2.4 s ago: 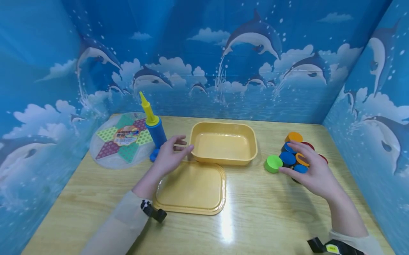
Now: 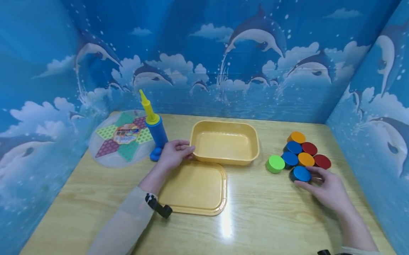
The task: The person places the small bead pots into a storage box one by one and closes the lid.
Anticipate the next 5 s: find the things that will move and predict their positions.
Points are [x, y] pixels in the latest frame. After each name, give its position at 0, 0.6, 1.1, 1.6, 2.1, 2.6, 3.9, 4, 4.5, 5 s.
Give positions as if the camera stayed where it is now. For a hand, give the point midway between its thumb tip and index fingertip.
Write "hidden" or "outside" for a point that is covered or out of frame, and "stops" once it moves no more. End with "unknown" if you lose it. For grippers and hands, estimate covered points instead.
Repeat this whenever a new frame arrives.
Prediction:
blue-lidded bead pot: [300, 175] [300, 176] [297, 169] [284, 156] [274, 147] [258, 141] [222, 134] [220, 134] [211, 135] [206, 135]
right hand: [300, 174] [299, 175] [297, 168] [283, 155] [273, 145] [256, 140] [220, 133] [218, 133] [208, 135] [203, 134]

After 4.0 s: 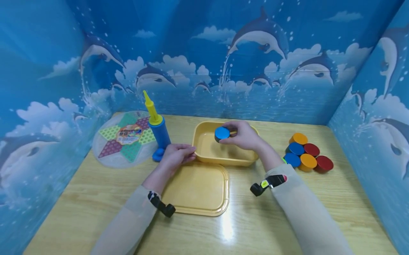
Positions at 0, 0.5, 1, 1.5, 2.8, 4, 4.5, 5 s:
blue-lidded bead pot: [222, 135] [213, 136] [208, 136] stops
right hand: [220, 134] [210, 136] [205, 135] [204, 135] [219, 130] [264, 136] [284, 144] [312, 145]

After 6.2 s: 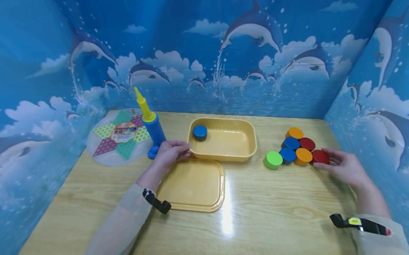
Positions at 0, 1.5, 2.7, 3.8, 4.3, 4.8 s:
red bead pot: [320, 158] [293, 135] [238, 131] [218, 133] [215, 134] [213, 133]
right hand: [317, 155] [291, 133] [237, 130] [215, 133] [212, 134] [211, 134]

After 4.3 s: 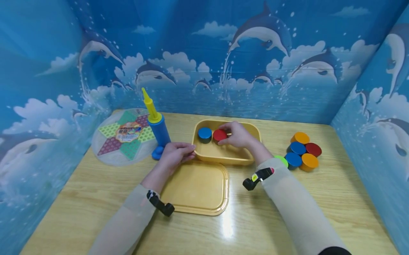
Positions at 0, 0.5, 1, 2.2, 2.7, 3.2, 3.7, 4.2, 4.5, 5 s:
green bead pot: [281, 161] [281, 161] [281, 161] [281, 161] [281, 161] [281, 161] [281, 165] [280, 156] [276, 152] [270, 148]
right hand: [217, 137] [216, 136] [221, 134] [251, 139] [269, 148] [274, 160] [274, 165] [272, 154] [271, 150] [265, 146]

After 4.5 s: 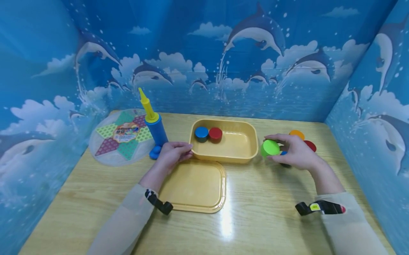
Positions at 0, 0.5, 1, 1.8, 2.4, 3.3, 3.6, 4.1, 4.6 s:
green bead pot: [270, 149] [264, 145] [250, 135] [231, 132] [229, 135] stops
right hand: [266, 148] [260, 144] [246, 134] [228, 131] [225, 134] [224, 135] [227, 133] [242, 130] [262, 137]

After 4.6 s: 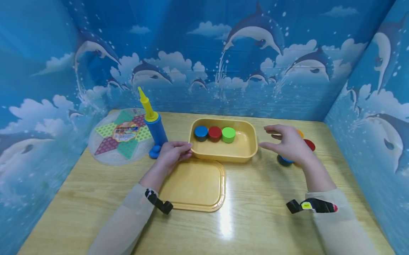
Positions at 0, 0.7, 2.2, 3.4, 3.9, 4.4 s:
orange bead pot: [303, 158] [303, 158] [304, 160] [283, 140] [267, 135] [253, 130]
right hand: [262, 136] [291, 144] [304, 159] [282, 136] [266, 133] [252, 130]

